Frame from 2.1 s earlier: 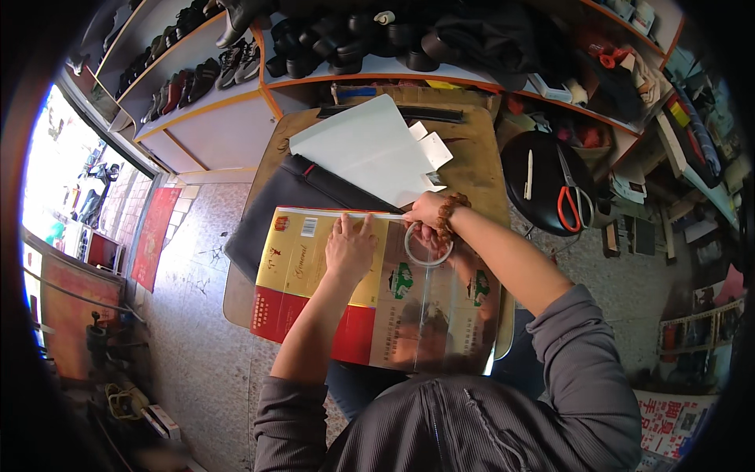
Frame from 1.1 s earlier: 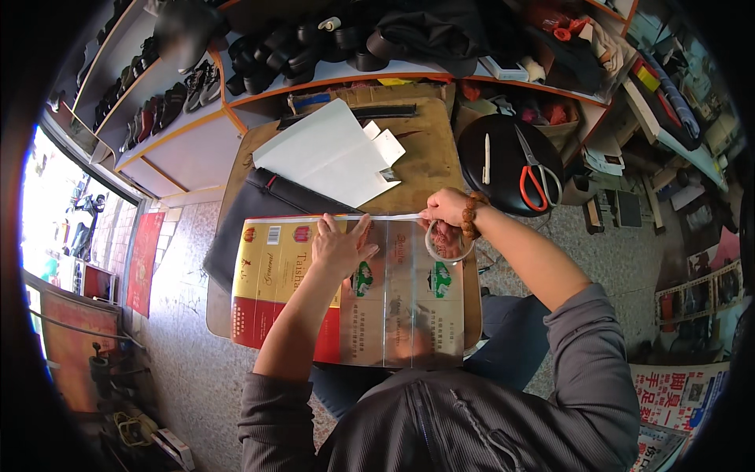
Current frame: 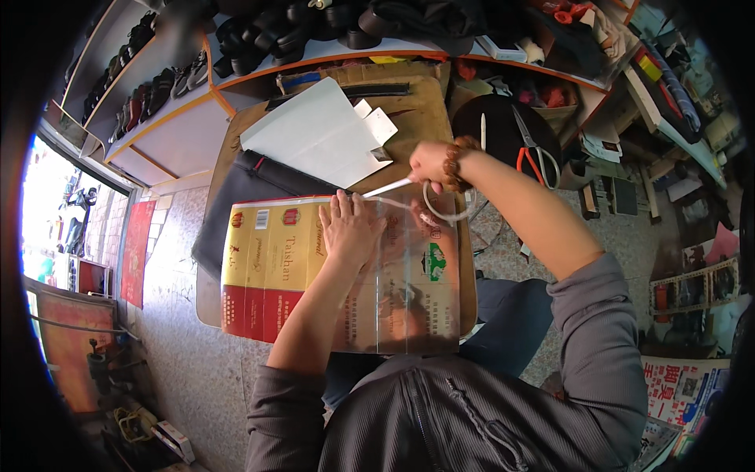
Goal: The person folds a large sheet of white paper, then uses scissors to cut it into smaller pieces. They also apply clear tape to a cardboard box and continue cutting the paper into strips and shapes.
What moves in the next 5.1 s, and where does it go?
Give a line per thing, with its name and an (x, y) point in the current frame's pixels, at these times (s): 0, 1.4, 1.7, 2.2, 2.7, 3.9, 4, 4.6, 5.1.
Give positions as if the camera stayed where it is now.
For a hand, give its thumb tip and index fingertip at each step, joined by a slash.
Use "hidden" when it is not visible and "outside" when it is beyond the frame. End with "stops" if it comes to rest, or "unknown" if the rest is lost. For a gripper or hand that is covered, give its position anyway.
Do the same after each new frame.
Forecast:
thin white tape roll: (449, 196) (483, 222) (484, 224) (482, 223) (544, 163) (517, 149) stops
left hand: (383, 220)/(353, 194) (388, 222)/(406, 198) (404, 225)/(417, 195) (414, 231)/(441, 197) (413, 229)/(444, 199) (441, 198)/(442, 193) (442, 197)/(442, 192) (436, 200)/(441, 191) (435, 201)/(439, 193)
right hand: (412, 180)/(427, 181) (454, 198)/(462, 205) (456, 200)/(466, 206) (456, 197)/(465, 203) (482, 142)/(485, 146) (444, 201)/(444, 201) stops

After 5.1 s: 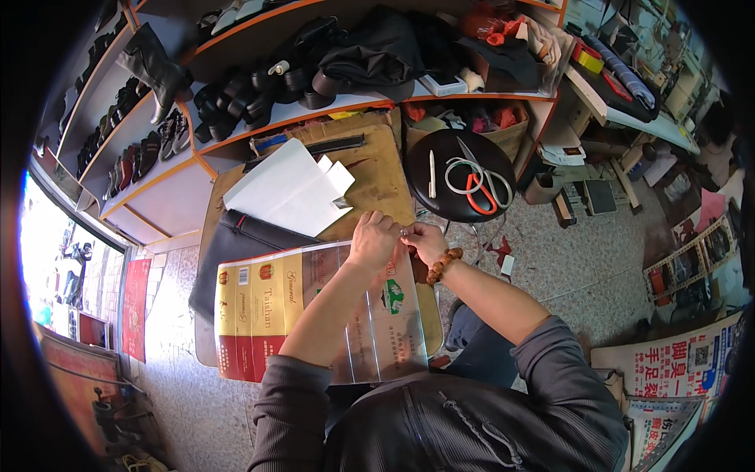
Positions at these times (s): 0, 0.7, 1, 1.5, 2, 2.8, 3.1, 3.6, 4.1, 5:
red, gold and silver printed cardboard sheet: (319, 310) (317, 311) (314, 313) (333, 303) stops
large white paperboard sheet with flaps: (290, 188) (290, 188) (290, 188) (290, 188) (290, 188) (251, 143) (234, 99) (272, 187) (263, 224) (256, 209)
thin white tape roll: (464, 176) (464, 176) (464, 176) (464, 176) (464, 176) (464, 176) (464, 176) (464, 176) (464, 176) (458, 151)
thin white tape backing strip: (309, 247) (308, 246) (304, 248) (194, 281) (119, 380) hidden hidden hidden hidden hidden
left hand: (393, 238)/(397, 229) (397, 243)/(398, 237) (401, 237)/(396, 232) (148, 292)/(150, 295) (146, 354)/(141, 354) (287, 319)/(264, 296) (241, 264)/(256, 240) (264, 236)/(271, 237) (258, 256)/(262, 257) (254, 264)/(250, 259)
right hand: (400, 236)/(402, 238) (403, 237)/(403, 238) (403, 237)/(402, 238) (423, 229)/(422, 226) (398, 209)/(401, 190) (328, 99)/(329, 110) (365, 70)/(362, 84) (401, 187)/(399, 190) (486, 182)/(491, 172) (479, 151)/(484, 150)

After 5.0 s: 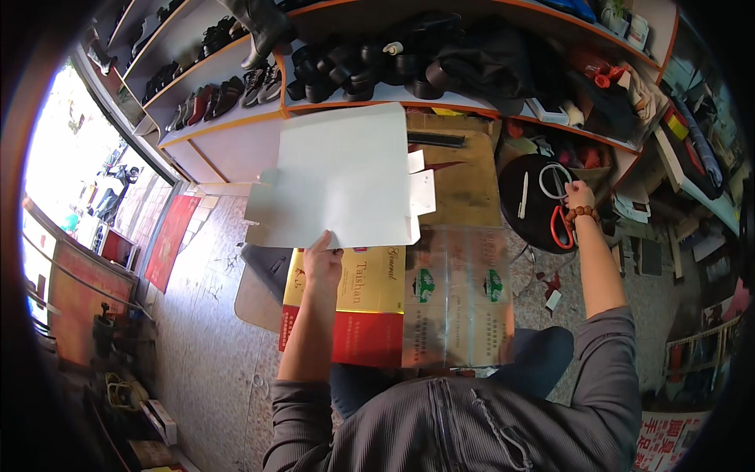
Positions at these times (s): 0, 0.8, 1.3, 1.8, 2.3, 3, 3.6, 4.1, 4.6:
large white paperboard sheet with flaps: (340, 179) (333, 171) (319, 161) (302, 148) (307, 143) (311, 137) (320, 134) (354, 127) (387, 145)
orange-handled scissors: (563, 215) (574, 210) (558, 265) (462, 276) (469, 275) (474, 282) (475, 287) (466, 319) (462, 317)
left hand: (327, 233)/(324, 227) (318, 233)/(316, 221) (321, 230)/(316, 219) (313, 240)/(307, 228) (315, 245)/(313, 236) (315, 247)/(312, 231) (317, 243)/(313, 225) (281, 193)/(280, 174) (316, 199)/(313, 179)
right hand: (565, 184)/(570, 185) (583, 216)/(586, 205) (546, 275)/(549, 258) (451, 292)/(452, 275) (459, 287)/(455, 269) (466, 295)/(460, 278) (465, 297)/(460, 289) (452, 334)/(453, 322) (455, 332)/(445, 320)

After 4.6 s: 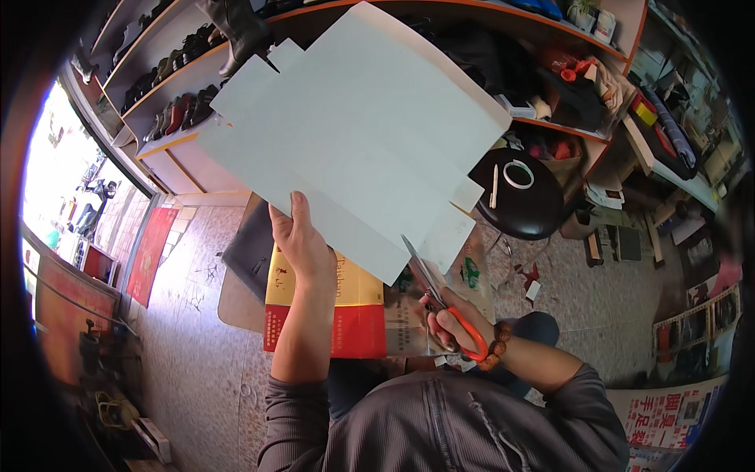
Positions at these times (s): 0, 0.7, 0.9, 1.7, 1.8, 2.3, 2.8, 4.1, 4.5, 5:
large white paperboard sheet with flaps: (360, 142) (382, 132) (381, 117) (380, 118) (382, 117) (393, 129) stops
orange-handled scissors: (441, 303) (452, 306) (446, 306) (473, 315) (472, 315) (466, 318) (464, 319) stops
left hand: (295, 192)/(291, 174) (308, 175)/(304, 156) (314, 173)/(305, 155) (293, 150)/(291, 132) (295, 151)/(292, 133) (306, 156)/(306, 143) (305, 160)/(306, 146) (312, 165)/(313, 147) stops
right hand: (435, 315)/(425, 306) (443, 317)/(431, 299) (447, 310)/(426, 314) (466, 334)/(459, 316) (463, 332)/(455, 315) (455, 338)/(448, 315) (451, 340)/(445, 316) (446, 333)/(441, 313) (447, 335)/(443, 314) (444, 340)/(444, 320)

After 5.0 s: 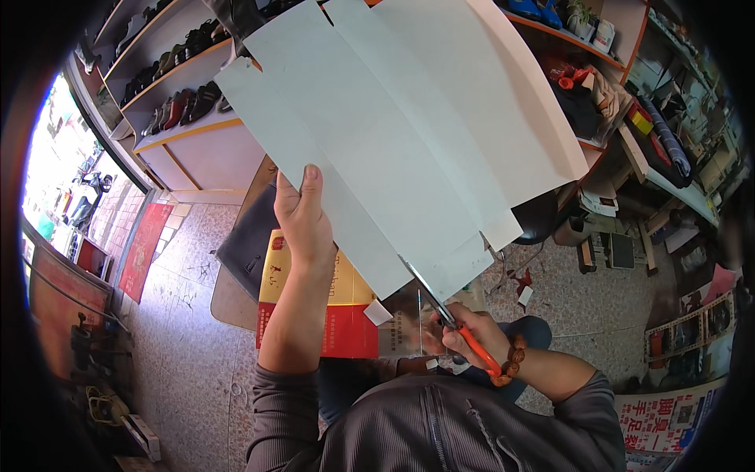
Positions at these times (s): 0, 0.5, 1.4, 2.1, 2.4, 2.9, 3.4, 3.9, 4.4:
large white paperboard sheet with flaps: (394, 132) (395, 133) (400, 135) (417, 162) (407, 216) (423, 249) (415, 237) (394, 186) (377, 195)
orange-handled scissors: (453, 322) (454, 325) (453, 318) (441, 316) (439, 327) (443, 331) (425, 308) (407, 283) (420, 315)
left hand: (311, 166)/(312, 149) (311, 170)/(311, 150) (321, 173)/(316, 148) (370, 222)/(317, 195) (384, 253)/(376, 229) (381, 272)/(372, 252) (381, 263)/(367, 238) (321, 169)/(324, 157) (317, 155)/(320, 152)
right hand: (438, 339)/(438, 320) (439, 342)/(438, 322) (436, 334)/(433, 313) (422, 328)/(420, 310) (439, 322)/(425, 340) (442, 308)/(434, 340) (424, 295)/(420, 319) (395, 302)/(404, 279) (421, 331)/(421, 305)

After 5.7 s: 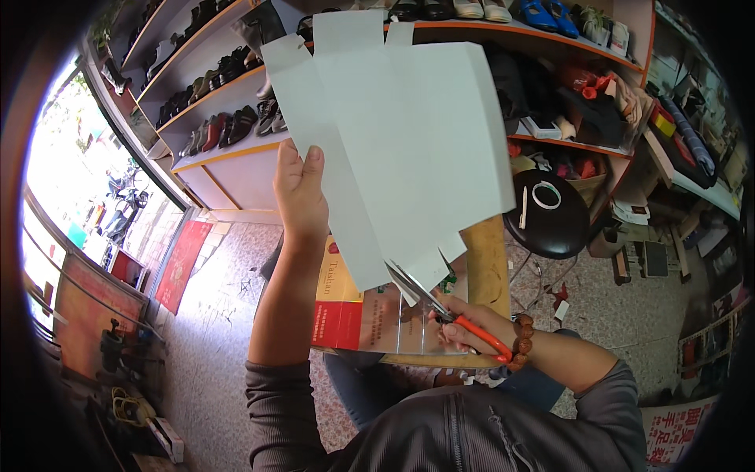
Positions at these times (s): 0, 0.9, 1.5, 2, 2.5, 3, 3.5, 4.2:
large white paperboard sheet with flaps: (395, 147) (395, 157) (381, 153) (382, 158) (394, 149) (396, 147) (392, 144) (416, 141)
orange-handled scissors: (448, 313) (422, 308) (417, 309) (419, 305) (425, 310) (427, 313) (429, 316) (431, 302)
left hand: (314, 148)/(317, 136) (311, 161)/(316, 151) (293, 157)/(298, 139) (298, 153)/(299, 137) (304, 156)/(303, 140) (303, 159)/(304, 136) (304, 156)/(303, 134) (327, 162)/(322, 135)
right hand: (441, 331)/(433, 318) (414, 326)/(405, 303) (418, 332)/(399, 309) (422, 329)/(400, 304) (414, 333)/(408, 304) (412, 335)/(410, 308) (414, 339)/(413, 313) (420, 325)/(413, 287)

